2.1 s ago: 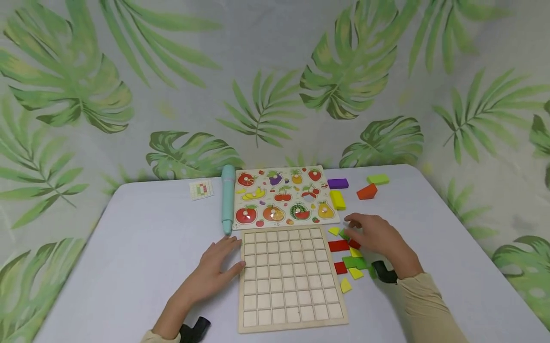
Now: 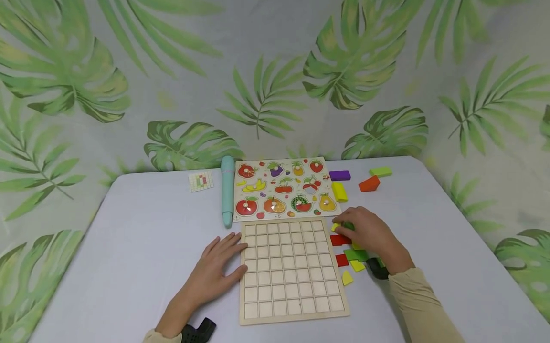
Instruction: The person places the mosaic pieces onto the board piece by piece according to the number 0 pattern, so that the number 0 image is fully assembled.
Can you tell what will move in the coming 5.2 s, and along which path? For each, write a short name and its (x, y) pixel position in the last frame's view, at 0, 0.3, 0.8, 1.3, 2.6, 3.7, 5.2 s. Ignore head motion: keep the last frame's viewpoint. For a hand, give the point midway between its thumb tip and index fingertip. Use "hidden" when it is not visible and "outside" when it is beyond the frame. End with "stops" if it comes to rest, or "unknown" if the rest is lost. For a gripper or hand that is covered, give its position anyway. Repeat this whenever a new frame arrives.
yellow quarter-circle tile: (335, 227) (336, 227) (325, 224) (299, 229) (274, 239) stops
right hand: (337, 227) (338, 228) (327, 226) (301, 230) (279, 240) (336, 236) (355, 243)

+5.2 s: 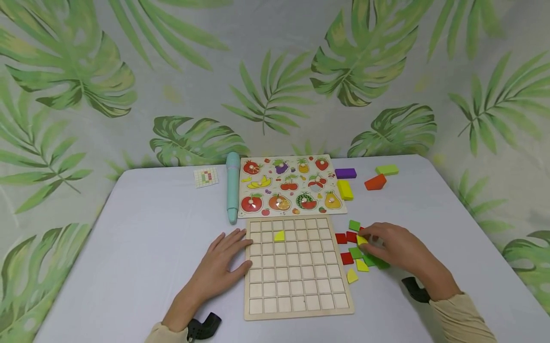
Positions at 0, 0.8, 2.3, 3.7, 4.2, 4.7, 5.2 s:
red square tile: (341, 238) (341, 238) (290, 236) stops
yellow quarter-circle tile: (361, 240) (351, 241) hidden (350, 241) (350, 243) (344, 238) (343, 236)
right hand: (361, 242) (349, 242) (291, 237) (348, 239) (352, 244) (344, 239) (342, 237)

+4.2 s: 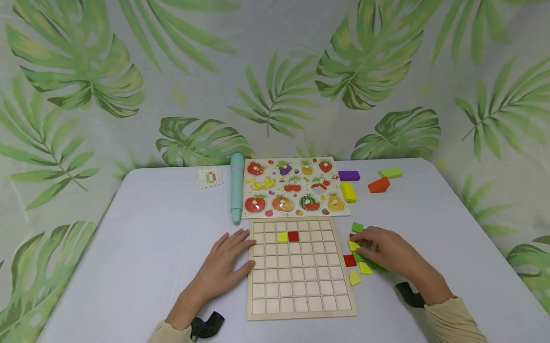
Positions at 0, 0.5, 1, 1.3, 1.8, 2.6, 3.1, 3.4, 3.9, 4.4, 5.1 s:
yellow quarter-circle tile: (353, 245) (347, 240) (346, 237) (341, 233) (316, 232) (305, 236) stops
red square tile: (367, 234) (367, 234) (367, 234) (367, 234) (367, 234) (367, 234) (367, 234) (367, 234) (367, 234) (363, 230) (324, 236)
right hand: (355, 246) (347, 241) (345, 239) (340, 236) (315, 234) (308, 239) (330, 236) (347, 235) (368, 236) (365, 233) (327, 238)

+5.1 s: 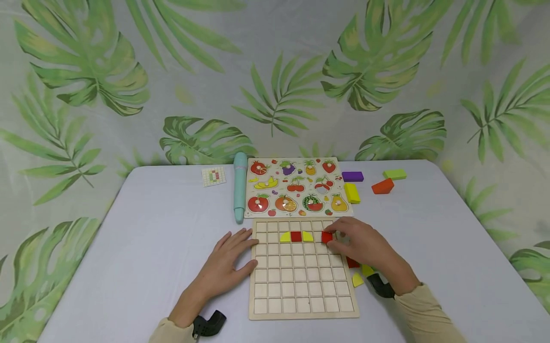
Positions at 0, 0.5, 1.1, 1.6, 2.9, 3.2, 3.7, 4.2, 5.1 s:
red square tile: (327, 237) (312, 247) stops
red square tile: (353, 263) hidden hidden (354, 262) (338, 255) (324, 258) (312, 259) stops
right hand: (330, 239) (314, 249) (320, 247) (342, 248) (340, 256) (325, 259) (315, 262) (319, 259) (356, 239)

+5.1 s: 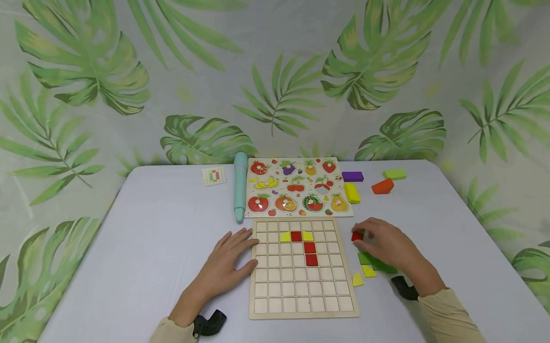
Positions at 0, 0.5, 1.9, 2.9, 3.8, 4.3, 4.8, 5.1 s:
red square tile: (357, 236) (359, 240) (319, 264) (313, 273) stops
right hand: (356, 239) (359, 242) (321, 266) (335, 269) (367, 275) (372, 275) (370, 277) (368, 275)

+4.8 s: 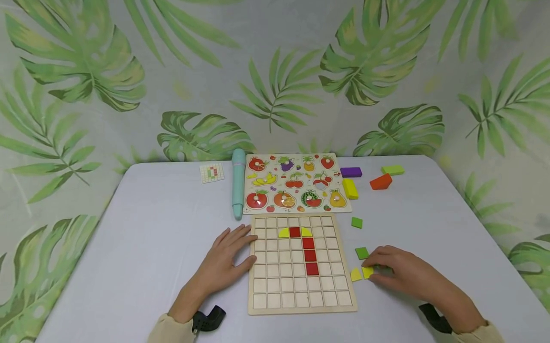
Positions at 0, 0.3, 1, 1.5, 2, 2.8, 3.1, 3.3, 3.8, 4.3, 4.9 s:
yellow quarter-circle tile: (368, 272) (365, 270) (354, 268) (325, 275) (314, 282) stops
green square tile: (362, 253) (362, 253) (362, 253) (362, 253) (362, 253) (362, 253) (362, 253) (362, 253) (363, 253) (352, 252) (319, 268)
right hand: (368, 273) (366, 271) (353, 269) (324, 276) (315, 283) (327, 275) (344, 263) (355, 258) (366, 255) (354, 254) (321, 269)

